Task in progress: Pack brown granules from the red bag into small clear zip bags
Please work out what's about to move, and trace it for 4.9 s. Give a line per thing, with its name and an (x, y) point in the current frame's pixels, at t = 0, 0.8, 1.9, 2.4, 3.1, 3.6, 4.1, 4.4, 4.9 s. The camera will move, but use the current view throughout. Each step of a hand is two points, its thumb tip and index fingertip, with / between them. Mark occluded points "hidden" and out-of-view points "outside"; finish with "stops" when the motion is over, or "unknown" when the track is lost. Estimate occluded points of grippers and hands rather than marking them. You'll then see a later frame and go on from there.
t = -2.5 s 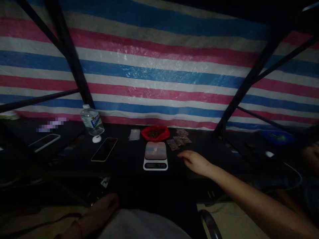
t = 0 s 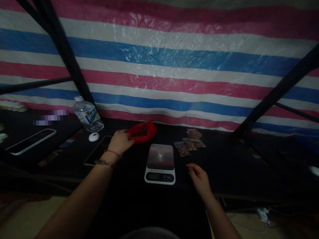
red plastic bag of brown granules: (142, 132) (139, 151) stops
stack of empty clear zip bags: hidden (117, 151) (120, 144) (121, 141) (132, 117) (195, 167) (199, 170) (205, 163) (207, 166)
left hand: (133, 140)/(131, 142) (108, 170)/(115, 163) unknown
right hand: (190, 169)/(186, 167) (185, 159)/(185, 153) (181, 146)/(181, 140) (181, 154)/(179, 149) (178, 157)/(179, 146) (199, 171)/(199, 170) (202, 173)/(201, 171) (209, 165)/(213, 157) (180, 154)/(181, 148)

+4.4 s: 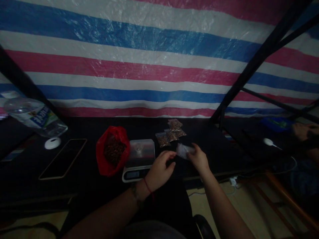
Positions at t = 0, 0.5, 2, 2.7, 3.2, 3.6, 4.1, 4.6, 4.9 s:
red plastic bag of brown granules: (113, 151) (113, 151) (43, 177) stops
white digital scale: (140, 159) (140, 159) (141, 159) (141, 147) stops
small clear zip bag of granules: (163, 139) (161, 140) (86, 161) (111, 161) (122, 164) (123, 165) (124, 167) (125, 168) (126, 172)
left hand: (173, 164)/(176, 156) (110, 152)/(112, 143) (75, 158)/(82, 156) (111, 158)/(114, 162) (126, 167)/(128, 170) (125, 167)/(126, 173) (126, 168)/(126, 173) (128, 175)/(124, 182) (123, 177)/(121, 183)
right hand: (189, 152)/(192, 144) (161, 146)/(163, 139) (121, 186)/(112, 179) (121, 163)/(117, 159) (123, 171)/(119, 167) (125, 167)/(123, 172) (127, 167)/(129, 171) (133, 176)/(133, 180) (136, 171)/(135, 176)

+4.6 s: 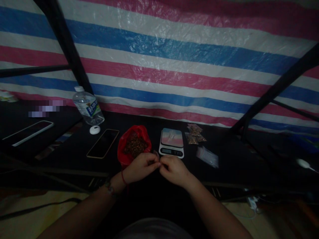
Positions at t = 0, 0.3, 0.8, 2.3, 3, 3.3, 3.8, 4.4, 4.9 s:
small clear zip bag of granules: (158, 157) (158, 162) (151, 151) (138, 135) (139, 137) (139, 136) (139, 136) (137, 134) (139, 137)
left hand: (160, 164)/(156, 169) (155, 165)/(154, 170) (144, 152)/(147, 156) (133, 140)/(132, 135) (131, 141)/(134, 140) (131, 140)/(133, 140) (133, 140)/(135, 141) (129, 136)/(131, 138) (130, 138)/(135, 137)
right hand: (162, 166)/(163, 170) (164, 163)/(163, 167) (162, 151)/(161, 144) (148, 134)/(148, 130) (146, 135)/(146, 134) (147, 134)/(147, 130) (145, 136)/(145, 136) (145, 136)/(146, 135) (147, 134)/(147, 133)

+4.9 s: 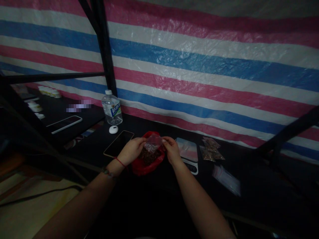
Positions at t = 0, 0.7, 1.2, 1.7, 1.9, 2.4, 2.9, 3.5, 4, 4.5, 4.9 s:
red plastic bag of brown granules: (149, 155) (149, 155) (149, 155) (149, 155) (149, 155) (149, 155) (149, 153) (158, 149) stops
small clear zip bag of granules: (154, 143) (153, 141) (161, 149) (225, 175) (222, 174) hidden hidden hidden hidden hidden hidden
small clear zip bag of granules: (207, 153) (207, 153) (207, 153) (207, 153) (207, 153) (207, 153) (207, 147) (166, 158) (169, 165) stops
left hand: (145, 143)/(150, 142) (145, 139)/(144, 132) (152, 147)/(153, 139) (151, 145)/(150, 144) (151, 145)/(151, 145) (151, 145)/(151, 146) (145, 140)/(144, 138) (162, 155)/(162, 157) (171, 167)/(169, 169) (171, 169)/(169, 172) (172, 171)/(169, 172)
right hand: (162, 141)/(161, 140) (162, 141)/(162, 140) (168, 146)/(168, 142) (236, 175)/(243, 170) (229, 174)/(233, 165) (215, 161)/(218, 155) (208, 151)/(206, 146) (173, 167)/(169, 155) (166, 173)/(165, 167) (171, 171)/(167, 178) (169, 174)/(171, 177)

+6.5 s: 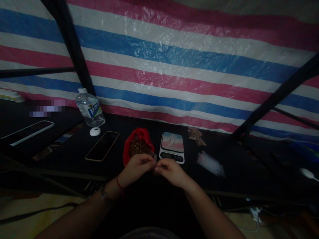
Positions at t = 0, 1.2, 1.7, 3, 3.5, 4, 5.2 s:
small clear zip bag of granules: (155, 163) (155, 159) (141, 149) (145, 139) (145, 138) (143, 137) (148, 136)
left hand: (155, 163)/(155, 168) (149, 161)/(148, 167) (135, 145)/(136, 150) (139, 137)/(142, 137) (136, 136)/(142, 135) (138, 134)/(139, 135) (132, 130)/(136, 129)
right hand: (155, 170)/(156, 174) (162, 162)/(163, 168) (148, 141)/(147, 133) (153, 139)/(153, 137) (154, 137)/(153, 138) (149, 143)/(149, 137) (149, 142)/(146, 142)

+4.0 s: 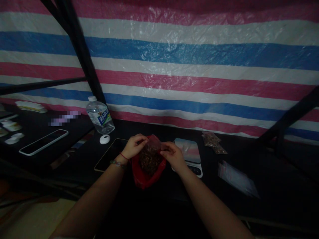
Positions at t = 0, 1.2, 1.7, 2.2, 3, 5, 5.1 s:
small clear zip bag of granules: (154, 145) (159, 143) (155, 147) (169, 138) (197, 152) hidden hidden
small clear zip bag of granules: (211, 139) (211, 139) (211, 139) (211, 139) (211, 139) (207, 146) (208, 144)
left hand: (147, 141)/(148, 142) (142, 138)/(146, 137) unknown
right hand: (160, 152)/(160, 145) (160, 151)/(157, 150) (160, 152)/(157, 153) (167, 145)/(164, 146) (202, 158)/(203, 167) (208, 141)/(208, 142) (211, 138)/(210, 140)

